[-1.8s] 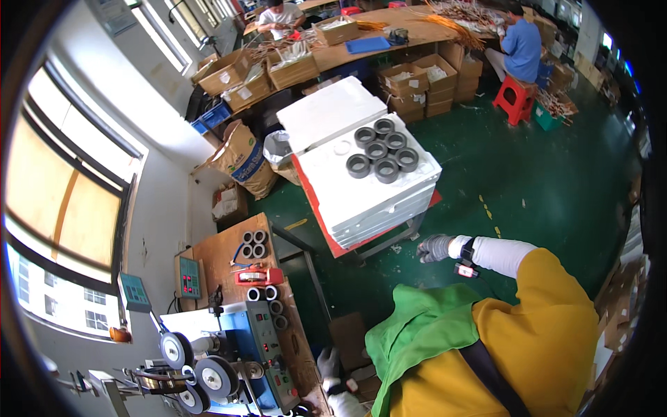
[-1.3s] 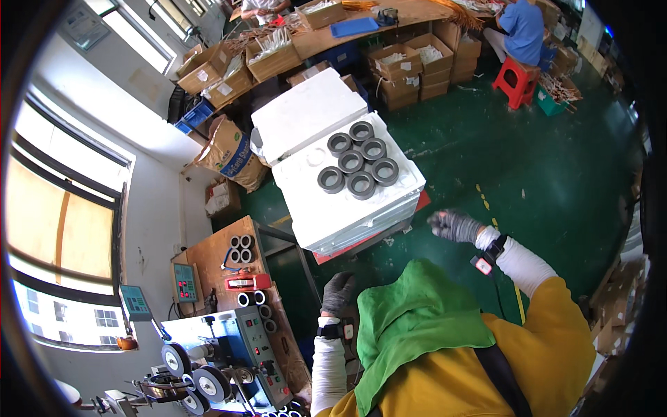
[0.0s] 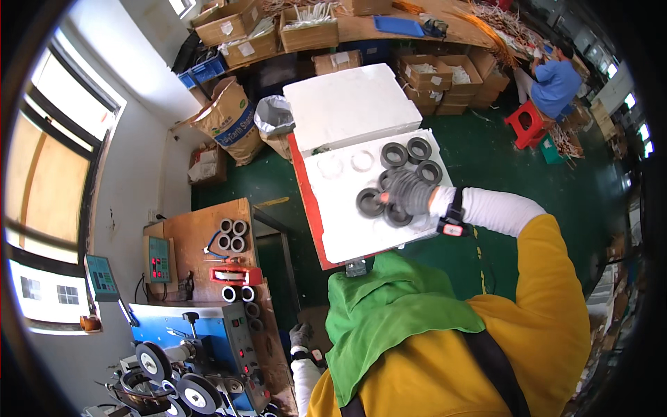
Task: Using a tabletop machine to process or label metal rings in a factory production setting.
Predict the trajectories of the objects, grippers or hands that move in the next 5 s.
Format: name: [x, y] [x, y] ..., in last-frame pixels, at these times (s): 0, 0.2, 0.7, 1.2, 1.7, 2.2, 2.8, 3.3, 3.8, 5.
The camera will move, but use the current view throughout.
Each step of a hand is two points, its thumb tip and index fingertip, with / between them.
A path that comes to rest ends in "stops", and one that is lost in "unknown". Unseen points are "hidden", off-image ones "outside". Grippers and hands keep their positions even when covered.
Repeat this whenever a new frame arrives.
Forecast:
bunch of three dark gray rings: [386, 200] [359, 210] stops
bunch of three dark gray rings: [414, 160] [414, 160] [412, 160] [407, 163] [367, 201] [357, 207] stops
single dark gray ring: [435, 198] [435, 198] [435, 198] [435, 198] hidden hidden hidden [436, 198] [366, 196] hidden
left hand: [306, 322]/[308, 324] [306, 327]/[307, 328] [313, 325]/[315, 326] [310, 322]/[312, 323] [311, 331]/[313, 331] [310, 334]/[312, 334] [308, 326]/[309, 327] [306, 325]/[307, 325] [305, 326]/[305, 327] [423, 256]/[419, 255]
right hand: [391, 203]/[385, 199] [362, 215]/[362, 211] [424, 167]/[402, 155] [417, 167]/[408, 158] [382, 202]/[367, 194] [371, 209]/[361, 205] [381, 206]/[360, 197] [430, 217]/[440, 182] [367, 217]/[373, 181] [475, 348]/[474, 352]

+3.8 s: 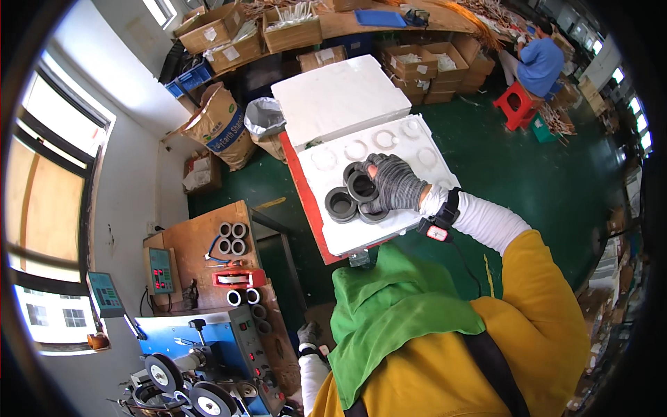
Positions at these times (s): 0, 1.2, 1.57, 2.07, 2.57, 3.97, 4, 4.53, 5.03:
left hand: [312, 326]/[313, 327] [424, 244]/[419, 244] [453, 243]/[449, 243] [463, 213]/[459, 214] [432, 202]/[431, 205] [506, 267]/[506, 267] [505, 268]/[505, 268] [508, 294]/[506, 293] [512, 287]/[511, 286]
right hand: [365, 207]/[368, 171] [485, 331]/[484, 335] [488, 309]/[486, 309] [501, 301]/[498, 309] [523, 233]/[521, 235] [432, 151]/[424, 148] [433, 154]/[425, 151] [451, 198]/[443, 200] [392, 175]/[375, 163]

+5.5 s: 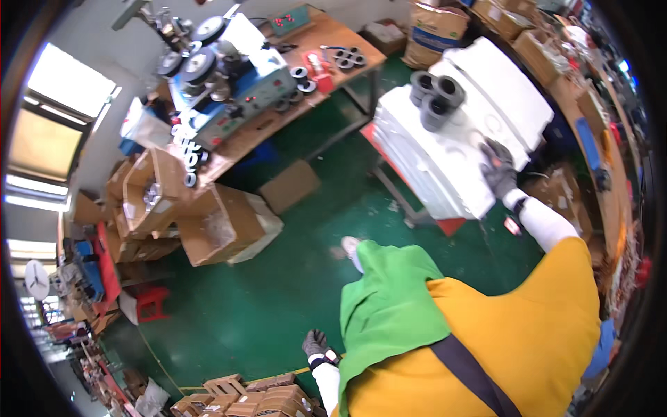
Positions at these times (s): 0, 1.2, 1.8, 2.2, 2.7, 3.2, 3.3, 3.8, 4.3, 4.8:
left hand: [312, 330]/[314, 329] [357, 201]/[357, 209] [461, 217]/[458, 223] [435, 230]/[429, 238] [338, 173]/[331, 191] [357, 176]/[351, 186] [310, 191]/[307, 201] [250, 304]/[261, 306] [229, 224]/[238, 227] [220, 167]/[222, 168]
right hand: [484, 168]/[484, 145] [478, 170]/[485, 150] [474, 169]/[482, 148] [474, 168]/[479, 147] [477, 170]/[482, 148] [479, 173]/[483, 153] [477, 170]/[482, 148] [484, 175]/[491, 152] [271, 182]/[277, 177] [220, 202]/[229, 201]

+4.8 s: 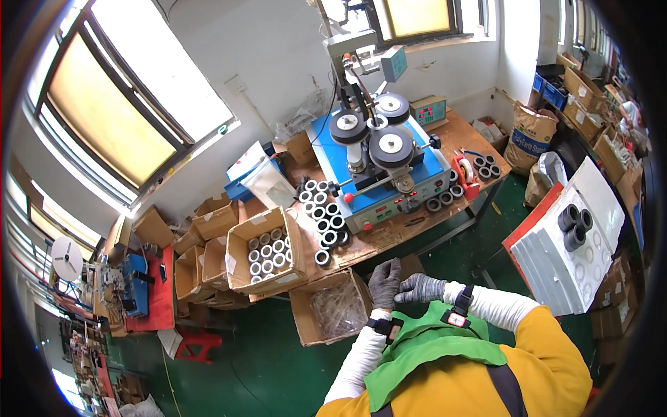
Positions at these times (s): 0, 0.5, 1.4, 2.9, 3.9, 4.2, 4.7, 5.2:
left hand: [395, 263]/[392, 262] [390, 265]/[389, 261] [346, 359]/[350, 358] [349, 326]/[353, 330] [367, 307]/[371, 309] [357, 325]/[360, 327] [349, 336]/[353, 338] [355, 336]/[357, 337]
right hand: [397, 300]/[401, 298] [393, 290]/[396, 287] [451, 233]/[453, 237] [481, 281]/[480, 288] [489, 261]/[488, 269] [481, 270]/[480, 278] [478, 298]/[476, 306] [481, 295]/[479, 303]

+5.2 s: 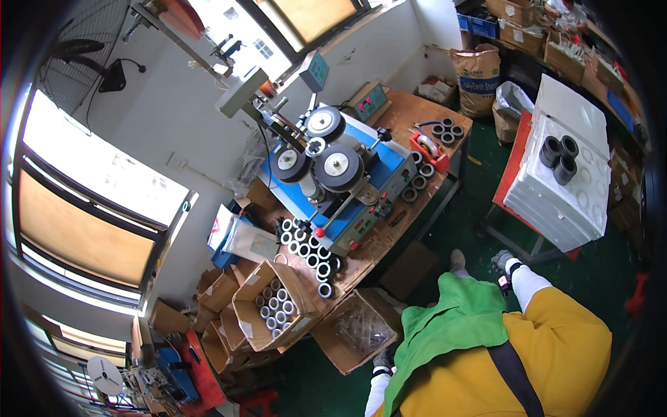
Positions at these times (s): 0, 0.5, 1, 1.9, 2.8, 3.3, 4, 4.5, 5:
left hand: [388, 347]/[391, 345] [391, 334]/[395, 334] [389, 329]/[393, 329] [390, 355]/[390, 352] [395, 340]/[394, 335] [392, 339]/[391, 337] [391, 356]/[391, 352] [393, 342]/[397, 342] [383, 323]/[387, 324]
right hand: [491, 258]/[493, 266] [484, 235]/[486, 243] [481, 226]/[484, 235] [487, 263]/[489, 270] [483, 237]/[485, 244] [479, 240]/[481, 246] [479, 261]/[482, 267] [472, 241]/[476, 249] [464, 219]/[468, 226]

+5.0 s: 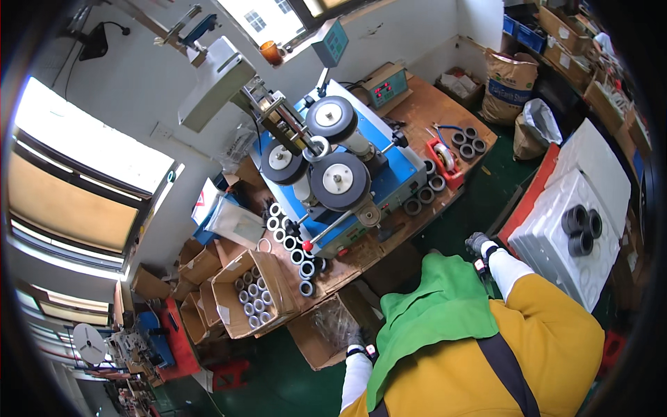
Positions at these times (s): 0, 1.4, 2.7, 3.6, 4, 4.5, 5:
metal lever with red knob: [331, 227] [331, 227] [331, 227] [336, 230] [348, 247] [364, 262] hidden
left hand: [361, 324]/[364, 325] [338, 254]/[354, 247] [345, 253]/[357, 247] [331, 246]/[318, 235] [352, 272]/[346, 275] [318, 161]/[321, 159] [323, 158]/[323, 155]
right hand: [465, 241]/[467, 250] [497, 229]/[497, 235] [496, 226]/[496, 233] [346, 147]/[346, 158] [334, 155]/[334, 165] [332, 158]/[335, 166] [311, 143]/[310, 139]

